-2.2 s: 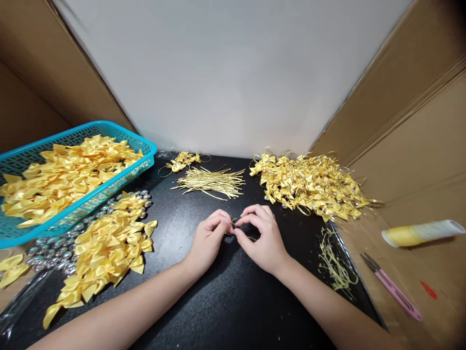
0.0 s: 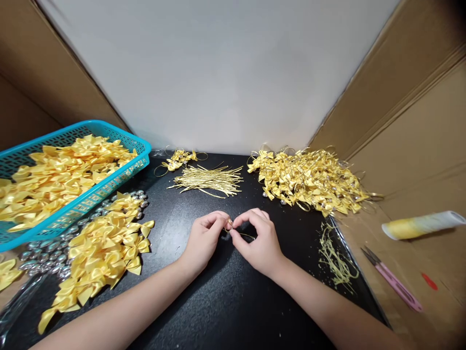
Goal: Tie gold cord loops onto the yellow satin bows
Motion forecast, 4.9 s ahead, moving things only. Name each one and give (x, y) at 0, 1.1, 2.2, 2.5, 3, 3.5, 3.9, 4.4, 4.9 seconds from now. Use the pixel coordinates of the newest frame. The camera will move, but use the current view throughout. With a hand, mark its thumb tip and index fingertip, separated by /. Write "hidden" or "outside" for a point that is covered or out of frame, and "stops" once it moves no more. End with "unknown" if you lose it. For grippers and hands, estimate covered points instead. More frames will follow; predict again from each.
gold cord with needle: (234, 230) (232, 225) (232, 225) (232, 226) (237, 228) (236, 221) (233, 232) (237, 223) (233, 237)
left hand: (226, 219)/(229, 232) (228, 220)/(228, 234) (229, 219)/(229, 233) (229, 219)/(229, 234) (230, 215)/(233, 227) (233, 216)/(235, 229) (229, 216)/(228, 231) (230, 218)/(235, 203) (238, 221)/(234, 233)
right hand: (236, 229)/(237, 232) (237, 227)/(238, 231) (234, 225)/(235, 231) (237, 223)/(238, 231) (245, 213)/(247, 218) (232, 228)/(234, 215) (246, 215)/(244, 212) (242, 218)/(241, 216) (242, 223)/(240, 220)

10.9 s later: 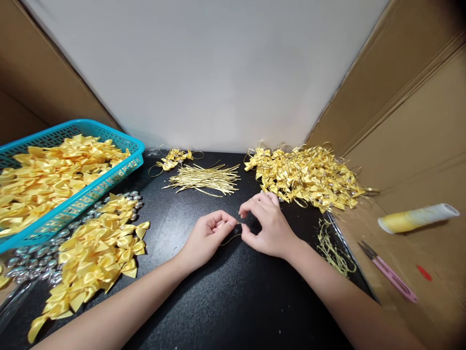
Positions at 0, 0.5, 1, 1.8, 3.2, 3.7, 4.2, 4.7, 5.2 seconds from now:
gold cord with needle: (231, 238) (233, 236) (283, 236) (328, 262) (348, 270) (350, 269) (350, 269) (349, 270) (287, 263)
pink thread snips: (387, 271) (387, 271) (387, 271) (383, 264) (369, 299) (368, 298) (370, 297) (387, 301) (410, 281)
left hand: (237, 220)/(233, 230) (238, 222)/(233, 232) (277, 238)/(270, 248) (328, 256)/(317, 262) (356, 272)/(348, 280) (357, 271)/(349, 280) (358, 271)/(349, 280) (358, 269)/(345, 276) (322, 248)/(314, 255)
right hand: (246, 223)/(242, 220) (247, 223)/(242, 224) (306, 235)/(301, 237) (389, 263)/(381, 270) (376, 286)/(341, 296) (373, 285)/(341, 297) (375, 287)/(342, 299) (396, 295)/(360, 290) (400, 278)/(398, 276)

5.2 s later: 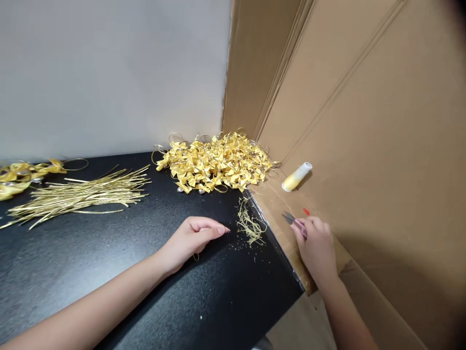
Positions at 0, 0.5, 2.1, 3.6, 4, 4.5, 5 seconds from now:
gold cord with needle: (197, 257) (190, 261) (147, 301) (157, 289) (153, 291) (153, 292) (148, 296)
yellow satin bow: hidden hidden hidden (124, 263) (129, 254) (127, 259) (128, 262)
right hand: (293, 225)/(294, 223) (239, 225)/(237, 210) (165, 230)/(171, 236) (166, 239)/(175, 257) (158, 252)/(169, 267) (156, 254)/(166, 270) (154, 260)/(168, 271)

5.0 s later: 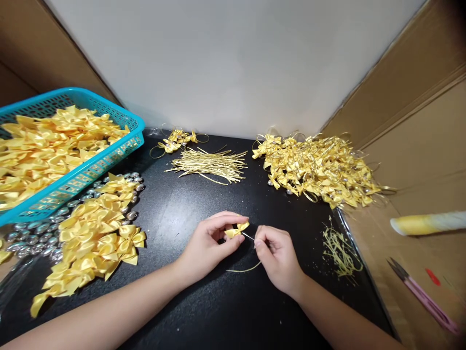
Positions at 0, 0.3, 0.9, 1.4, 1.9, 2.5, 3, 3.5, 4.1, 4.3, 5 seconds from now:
yellow satin bow: (236, 230) (234, 224) (217, 228) (222, 224) (229, 219) (239, 220) (240, 230) (240, 231) (239, 233) (239, 234) (243, 239)
left hand: (244, 239)/(249, 224) (242, 232)/(238, 219) (238, 224)/(221, 231) (219, 217)/(233, 236) (230, 219)/(236, 212) (240, 229)/(239, 218) (237, 242)/(246, 216) (237, 242)/(247, 217) (238, 245)/(245, 220) (238, 246)/(245, 221) (241, 242)/(246, 226)
right hand: (254, 239)/(266, 256) (256, 239)/(265, 256) (261, 234)/(268, 253) (261, 234)/(269, 251) (262, 233)/(268, 252) (258, 235)/(258, 253) (254, 242)/(260, 260) (254, 244)/(261, 261) (251, 244)/(254, 260) (250, 244)/(250, 259) (248, 240)/(243, 253)

